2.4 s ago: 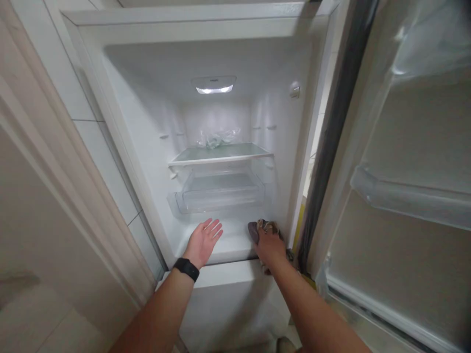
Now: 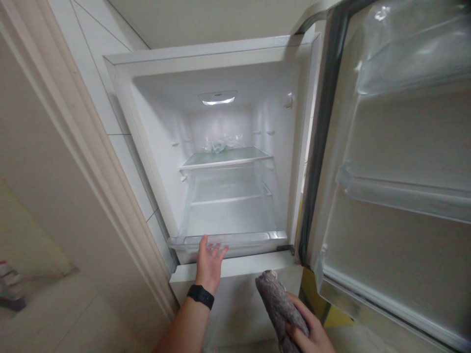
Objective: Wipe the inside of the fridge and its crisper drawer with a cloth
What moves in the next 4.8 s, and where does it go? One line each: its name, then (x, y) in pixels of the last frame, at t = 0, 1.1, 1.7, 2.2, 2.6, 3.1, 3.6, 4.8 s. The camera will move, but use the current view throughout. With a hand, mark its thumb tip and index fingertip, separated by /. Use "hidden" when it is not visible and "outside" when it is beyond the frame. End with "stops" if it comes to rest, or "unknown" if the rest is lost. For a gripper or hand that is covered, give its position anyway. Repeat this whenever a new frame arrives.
gray-brown cleaning cloth: (281, 310) (274, 288) (274, 294) (272, 296) (273, 297) (272, 293) (274, 283) (198, 216)
clear plastic crisper drawer: (227, 211) (229, 222) (228, 226) (228, 226) (228, 226) (228, 226) (225, 226) (223, 227)
left hand: (206, 237)/(209, 238) (218, 256)/(216, 257) (217, 262)/(218, 264) (216, 267)/(218, 268) (214, 286)/(220, 287) (218, 293)/(221, 287) (236, 276)/(231, 258) (233, 271)/(229, 259)
right hand: (288, 321)/(281, 294) (275, 279)/(274, 254) (274, 286)/(273, 260) (274, 291)/(272, 264) (276, 294)/(273, 267) (273, 291)/(272, 266) (277, 281)/(276, 263) (203, 221)/(199, 221)

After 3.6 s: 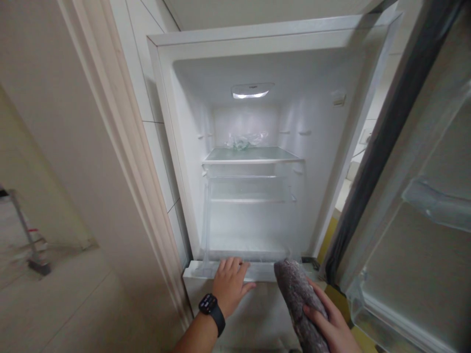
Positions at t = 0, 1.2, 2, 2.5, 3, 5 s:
gray-brown cleaning cloth: (300, 303) (218, 215) (273, 218) (274, 227) (286, 224) hidden
right hand: (306, 302)/(301, 279) (223, 221)/(218, 220) (274, 225)/(276, 215) (274, 232)/(274, 218) (290, 223)/(280, 204) unknown

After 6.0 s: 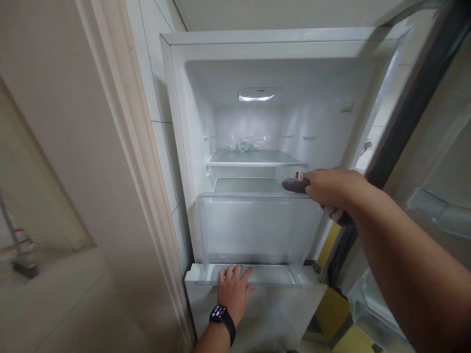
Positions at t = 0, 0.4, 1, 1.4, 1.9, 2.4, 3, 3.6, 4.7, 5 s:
gray-brown cleaning cloth: hidden (222, 181) (325, 185) (324, 232) (311, 272) (309, 279) (316, 292) (326, 275) (310, 295) (259, 222)
clear plastic crisper drawer: (255, 240) (252, 244) (249, 240) (244, 242) (243, 240) (245, 237) (246, 240) (245, 238) (249, 233) (248, 233)
left hand: (256, 287)/(253, 269) (253, 287)/(251, 270) (254, 286)/(254, 271) (254, 287)/(254, 271) (254, 287)/(254, 271) (254, 291)/(254, 270) (250, 295)/(253, 275) (251, 294)/(253, 275) (256, 285)/(256, 269) (258, 285)/(256, 268)

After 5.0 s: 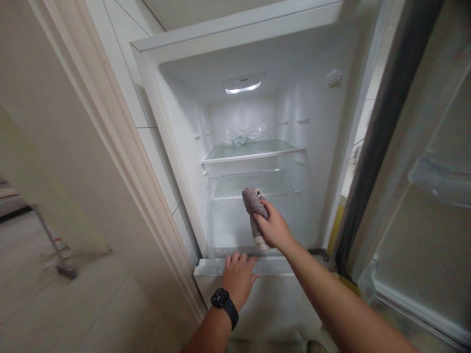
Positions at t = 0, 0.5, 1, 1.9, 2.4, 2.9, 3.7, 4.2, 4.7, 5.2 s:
gray-brown cleaning cloth: (256, 214) (213, 201) (215, 226) (253, 240) (254, 240) (255, 239) (247, 229) (200, 257) (202, 257) (210, 243)
left hand: (261, 275)/(258, 259) (251, 267)/(255, 261) (253, 269)/(254, 255) (256, 275)/(254, 261) (257, 275)/(254, 262) (258, 276)/(255, 259) (216, 268)/(221, 274) stops
right hand: (257, 213)/(258, 201) (215, 209)/(213, 196) (222, 232)/(216, 227) (261, 245)/(258, 245) (266, 245)/(256, 242) (271, 249)/(255, 239) (264, 240)/(250, 228) (208, 257)/(202, 254) (209, 257)/(207, 253) (217, 240)/(213, 239)

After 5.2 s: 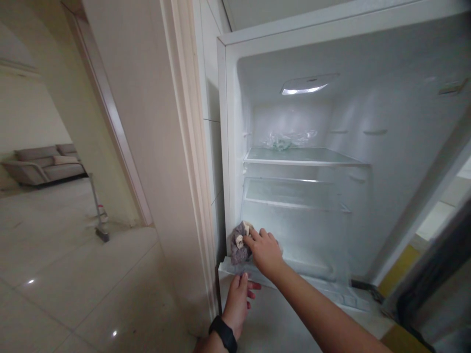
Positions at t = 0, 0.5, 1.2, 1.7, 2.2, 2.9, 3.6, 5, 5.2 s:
gray-brown cleaning cloth: (242, 243) (230, 259) (260, 239) (298, 261) (294, 263) (287, 259) (271, 257) (273, 222) (265, 253)
right hand: (251, 243)/(245, 241) (239, 258)/(236, 255) (271, 246)/(262, 240) (314, 262)/(303, 263) (309, 265)/(297, 266) (301, 262)/(292, 261) (281, 259)/(274, 260) (281, 232)/(272, 226) (271, 261)/(266, 260)

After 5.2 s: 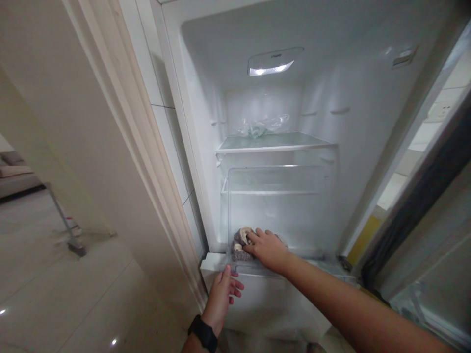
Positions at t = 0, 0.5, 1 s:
gray-brown cleaning cloth: (245, 243) (249, 226) (260, 209)
right hand: (251, 251)/(247, 250) (258, 233)/(250, 231) (272, 217)/(260, 213)

